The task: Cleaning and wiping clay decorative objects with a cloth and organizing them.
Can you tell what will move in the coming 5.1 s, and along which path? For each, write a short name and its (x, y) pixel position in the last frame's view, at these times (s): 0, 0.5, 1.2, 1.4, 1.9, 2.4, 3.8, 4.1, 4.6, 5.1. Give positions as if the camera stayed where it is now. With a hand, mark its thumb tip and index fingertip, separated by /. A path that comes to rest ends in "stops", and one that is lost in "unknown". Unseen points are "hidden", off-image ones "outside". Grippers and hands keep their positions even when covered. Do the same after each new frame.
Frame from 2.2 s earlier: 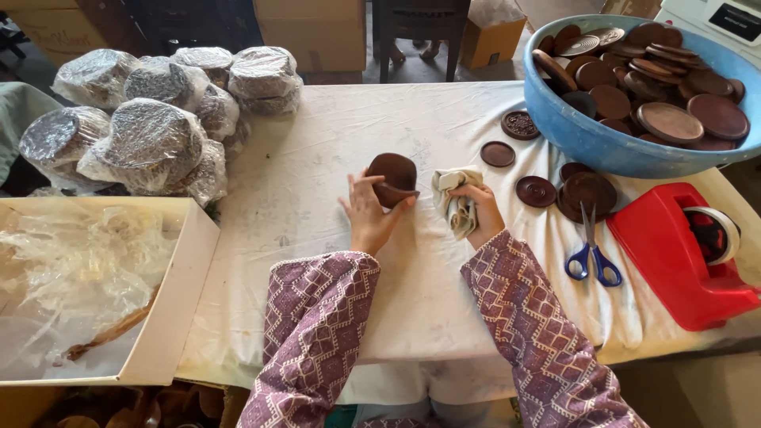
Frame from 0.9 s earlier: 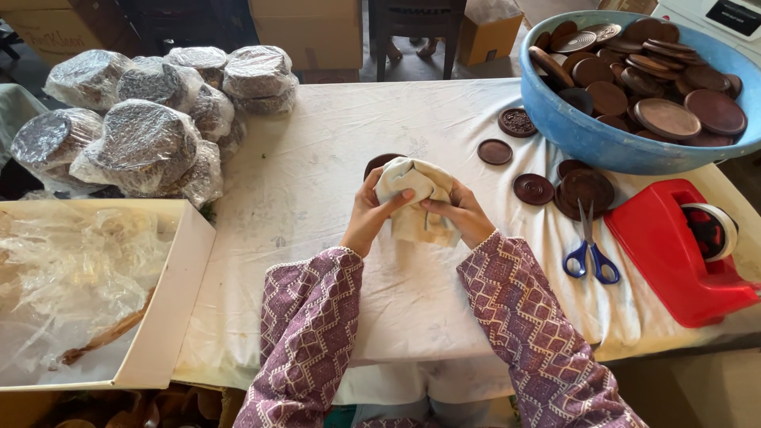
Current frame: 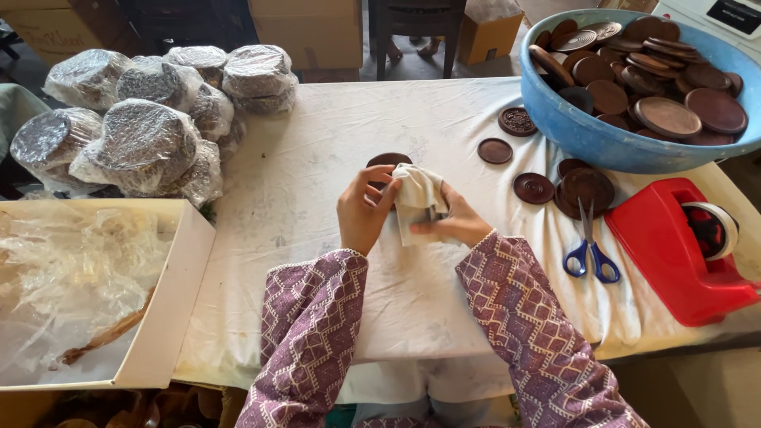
cream wiping cloth: (417, 196) (429, 192) (414, 201) (413, 202) (421, 194) (418, 200) (437, 213) (434, 211) (416, 206) (413, 206)
left hand: (397, 182)/(391, 168) (394, 179)/(378, 177) (387, 177)/(392, 171) (387, 184)/(384, 174) (365, 166)/(368, 171) (397, 180)/(395, 163) (410, 206)/(412, 200) (414, 198)/(414, 180) (404, 191)/(401, 179) (408, 195)/(405, 186)
right hand: (418, 216)/(419, 180) (435, 197)/(430, 181) (433, 210)/(426, 174) (437, 215)/(426, 182) (448, 190)/(435, 177) (453, 168)/(420, 185) (439, 209)/(435, 205) (441, 206)/(433, 206) (428, 199)/(420, 180) (428, 198)/(422, 187)

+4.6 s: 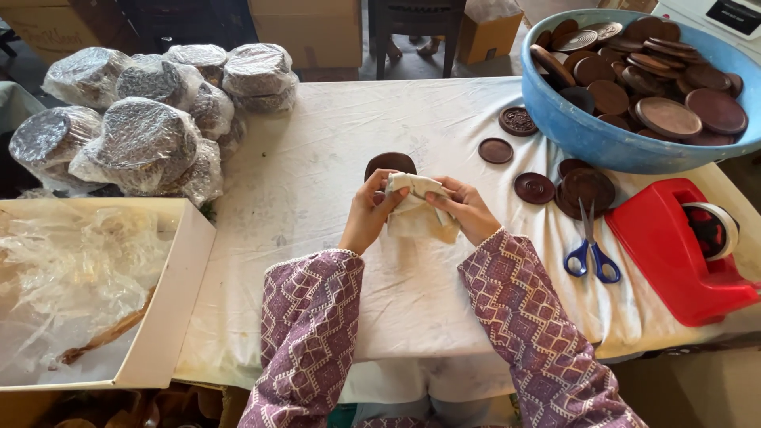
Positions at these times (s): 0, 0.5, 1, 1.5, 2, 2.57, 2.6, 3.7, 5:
cream wiping cloth: (419, 204) (415, 205) (402, 195) (410, 200) (371, 175) (367, 175) (366, 176) (349, 173) (349, 173)
dark brown ringed coaster: (535, 188) (535, 188) (535, 188) (535, 188) (535, 188) (535, 188) (535, 188) (485, 201) (481, 205)
plain brown rimmed coaster: (496, 150) (496, 150) (496, 150) (496, 150) (496, 150) (496, 150) (496, 150) (496, 150) (507, 171)
left hand: (406, 190)/(404, 178) (411, 193)/(407, 185) (395, 183)/(390, 178) (420, 204)/(412, 190) (369, 177)/(367, 158) (367, 168)/(363, 154) (366, 168)/(363, 155) (346, 167)/(342, 160) (346, 167)/(344, 159)
right hand: (430, 198)/(423, 179) (430, 197)/(424, 186) (440, 185)/(437, 178) (424, 205)/(431, 188) (479, 162)/(489, 145) (534, 161)/(533, 160) (535, 163)/(537, 160) (472, 204)/(482, 181) (497, 183)/(504, 158)

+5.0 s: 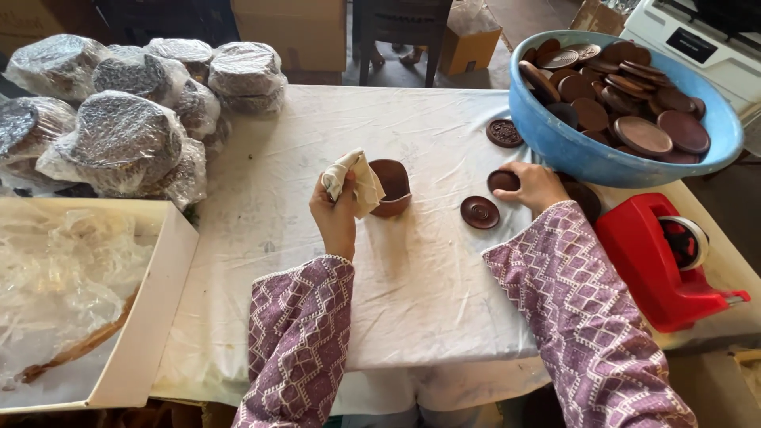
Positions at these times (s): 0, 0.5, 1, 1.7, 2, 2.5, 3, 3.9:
cream wiping cloth: (353, 180) (355, 181) (370, 190) (386, 192) stops
plain brown rimmed coaster: (504, 182) (481, 212) (481, 198) stops
brown floral engraved coaster: (584, 199) (584, 199) (584, 199) (584, 199) (584, 199) (567, 206) (563, 203) (491, 197)
left hand: (351, 173)/(347, 165) (354, 174)/(351, 165) (369, 181)/(367, 173) (388, 188)/(385, 178) (387, 184)/(384, 175) (384, 183)/(381, 179) (388, 183)/(385, 178) (390, 184)/(388, 180)
right hand: (492, 192)/(499, 168) (473, 229)/(466, 187) (472, 219)/(465, 186) (583, 202)/(590, 194) (559, 201)/(574, 196) (571, 229)/(547, 190) (540, 194)/(554, 174) (486, 216)/(484, 169)

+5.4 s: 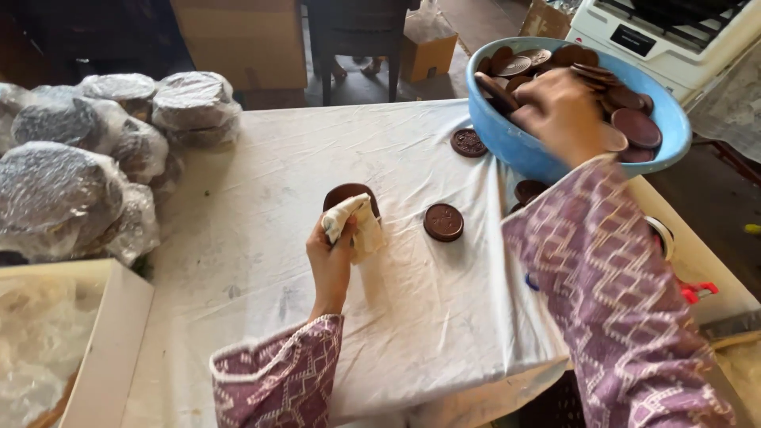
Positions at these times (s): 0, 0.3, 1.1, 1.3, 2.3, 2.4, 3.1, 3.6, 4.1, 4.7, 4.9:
cream wiping cloth: (353, 224) (360, 222) (372, 228) (370, 227) (370, 229) (372, 230) (374, 232) stops
brown coaster with concentric rings: hidden hidden (542, 80) (550, 73) (442, 222) (440, 222) (449, 221) (453, 213) stops
left hand: (353, 218)/(351, 212) (361, 219)/(358, 208) (375, 223)/(374, 210) (371, 223)/(370, 209) (371, 224)/(368, 208) (372, 226)/(369, 208) (375, 228)/(372, 212) (377, 225)/(377, 210) stops
right hand: (516, 116)/(516, 96) (556, 100)/(567, 82) (539, 84)/(545, 75) (543, 77)/(546, 66) (446, 251)/(415, 213) (445, 249)/(415, 216) (452, 246)/(423, 210) (537, 81)/(545, 63) (542, 105)/(552, 102) (557, 106)/(571, 98) (577, 83)/(584, 86)

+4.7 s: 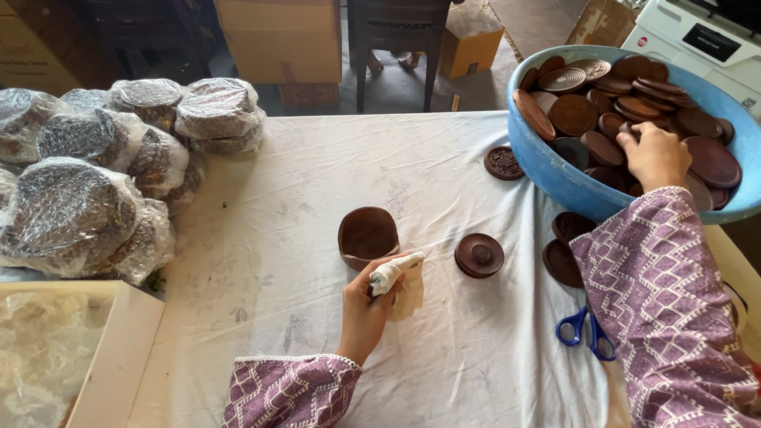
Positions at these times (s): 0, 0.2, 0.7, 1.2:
dark brown carved coaster: (631, 133) (642, 127) (504, 216) (483, 262)
right hand: (617, 138)/(634, 128) (646, 115)/(654, 119) (516, 233)/(509, 216) (482, 288)/(483, 257)

